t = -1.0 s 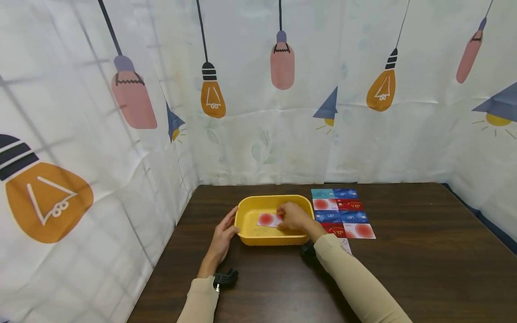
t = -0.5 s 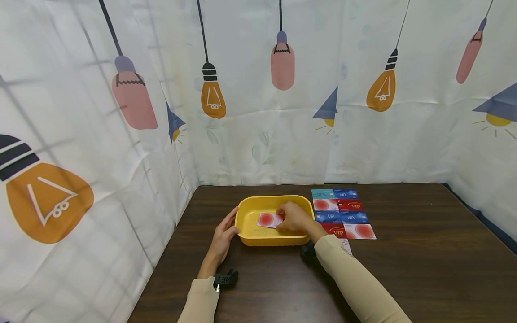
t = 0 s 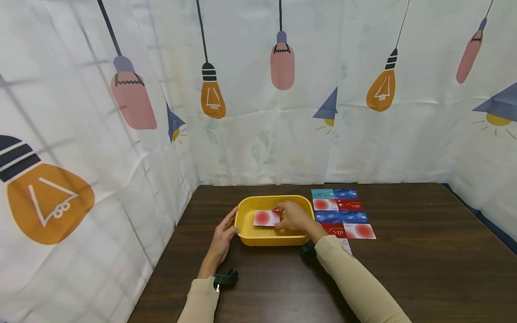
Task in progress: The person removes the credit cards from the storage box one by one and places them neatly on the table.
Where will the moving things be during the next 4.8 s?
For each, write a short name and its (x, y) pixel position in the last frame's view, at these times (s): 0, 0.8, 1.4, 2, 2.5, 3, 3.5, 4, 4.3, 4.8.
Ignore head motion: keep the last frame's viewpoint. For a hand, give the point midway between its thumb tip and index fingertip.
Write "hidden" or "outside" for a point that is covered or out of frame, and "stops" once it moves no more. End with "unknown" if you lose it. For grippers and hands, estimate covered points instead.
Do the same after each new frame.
white card with red circle: (267, 218) (268, 216) (270, 209) (285, 211) (301, 215) (320, 223) (343, 232) (357, 236) (365, 238) (367, 246)
right hand: (266, 223) (265, 217) (267, 210) (285, 211) (302, 214) (322, 224) (346, 233) (362, 236) (368, 237) (371, 244)

